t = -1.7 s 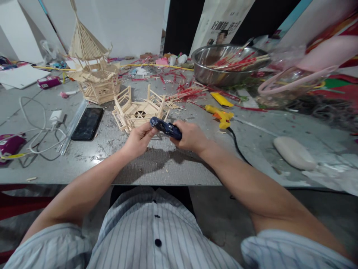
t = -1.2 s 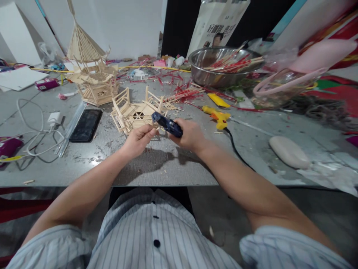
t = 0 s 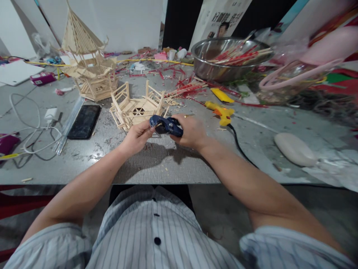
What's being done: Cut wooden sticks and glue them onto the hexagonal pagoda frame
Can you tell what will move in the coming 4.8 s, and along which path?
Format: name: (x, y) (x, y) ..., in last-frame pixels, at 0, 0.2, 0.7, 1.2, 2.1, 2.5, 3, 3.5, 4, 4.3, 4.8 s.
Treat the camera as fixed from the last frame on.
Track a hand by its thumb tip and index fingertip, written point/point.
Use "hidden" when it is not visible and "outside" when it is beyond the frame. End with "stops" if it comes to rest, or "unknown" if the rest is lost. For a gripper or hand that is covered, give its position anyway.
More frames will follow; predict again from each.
blue cutting pliers: (167, 126) (167, 126) (168, 126) (187, 103) (181, 112) (192, 114) stops
thin plain wooden stick: (158, 126) (158, 126) (154, 127) (159, 125) (143, 113) (145, 112) (138, 113) stops
left hand: (156, 128)/(154, 133) (157, 128)/(154, 134) (158, 129)/(152, 136) (156, 129)/(155, 130) (140, 112)/(141, 114) (143, 115)/(144, 113) (130, 121)/(130, 114) (130, 117)/(129, 116) (129, 116)/(126, 115) stops
right hand: (171, 135)/(168, 119) (170, 135)/(167, 120) (170, 135)/(167, 122) (177, 113)/(190, 105) (177, 114)/(186, 109) (144, 114)/(146, 114) (149, 112)/(151, 115) (149, 113)/(151, 116) (150, 116)/(151, 113) (149, 114)/(152, 115) (148, 112)/(153, 114)

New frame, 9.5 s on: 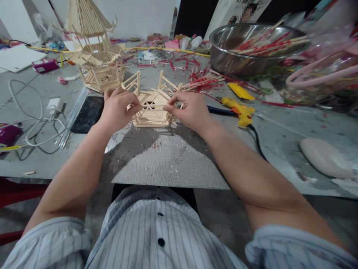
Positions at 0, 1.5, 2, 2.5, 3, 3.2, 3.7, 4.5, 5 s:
left hand: (141, 107)/(135, 109) (143, 106)/(143, 106) (143, 107)/(143, 106) (133, 108)/(137, 101) (141, 109)/(140, 100) (128, 92)/(128, 93) (177, 154)/(164, 153) (168, 152)/(164, 152) (167, 149)/(163, 149)
right hand: (159, 107)/(168, 110) (165, 107)/(165, 109) (164, 107)/(165, 109) (164, 110)/(162, 103) (168, 110)/(163, 104) (172, 106)/(167, 102) (213, 93)/(225, 99) (190, 119)/(200, 121) (236, 109)/(252, 114)

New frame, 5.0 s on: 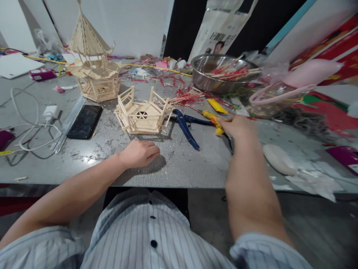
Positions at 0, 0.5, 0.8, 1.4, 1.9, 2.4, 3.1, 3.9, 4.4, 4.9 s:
yellow hot glue gun: (216, 122) (232, 102) (214, 79) (103, 113) hidden (84, 122) (90, 117) (91, 118) (130, 104) (163, 103)
right hand: (215, 120)/(226, 125) (225, 111)/(230, 112) (216, 90)/(217, 94) (156, 110)/(166, 110) (147, 117)/(163, 115) (148, 116)/(162, 117) (146, 113)/(165, 114) (147, 114)/(160, 117) (163, 103)/(179, 110) (186, 106)/(193, 112)

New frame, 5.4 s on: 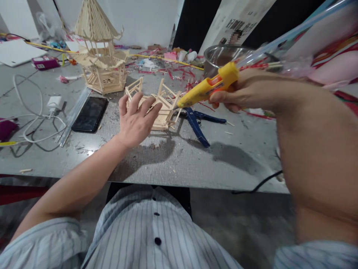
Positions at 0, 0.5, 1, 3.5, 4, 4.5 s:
yellow hot glue gun: (211, 86) (208, 88) (209, 88) (237, 119) (242, 120) (242, 120)
hexagonal wooden pagoda frame: (156, 108) (156, 108) (156, 108) (156, 108) (152, 106) (146, 106)
left hand: (153, 114)/(161, 107) (153, 117)/(160, 109) (154, 119)/(161, 109) (160, 143)/(159, 141) (154, 136)/(149, 139) (149, 134)/(142, 133)
right hand: (200, 96)/(214, 106) (195, 100)/(213, 107) (196, 101)/(214, 106) (241, 113)/(244, 115) (180, 108)/(173, 100) (172, 112)/(170, 102)

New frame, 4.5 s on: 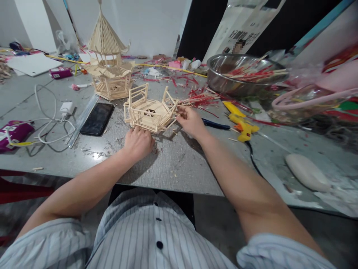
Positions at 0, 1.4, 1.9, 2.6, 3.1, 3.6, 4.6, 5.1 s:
short wooden stick: hidden hidden hidden hidden (188, 88) (144, 115) (194, 100) hidden
left hand: (152, 139)/(145, 137) (163, 154)/(153, 155) (165, 151)/(160, 153) stops
right hand: (175, 117)/(173, 108) (158, 131)/(157, 124) (183, 111)/(180, 112) (189, 104)/(186, 102) (191, 96)/(189, 95) (150, 118)/(151, 116) (197, 103)/(194, 103) (185, 104)/(184, 103)

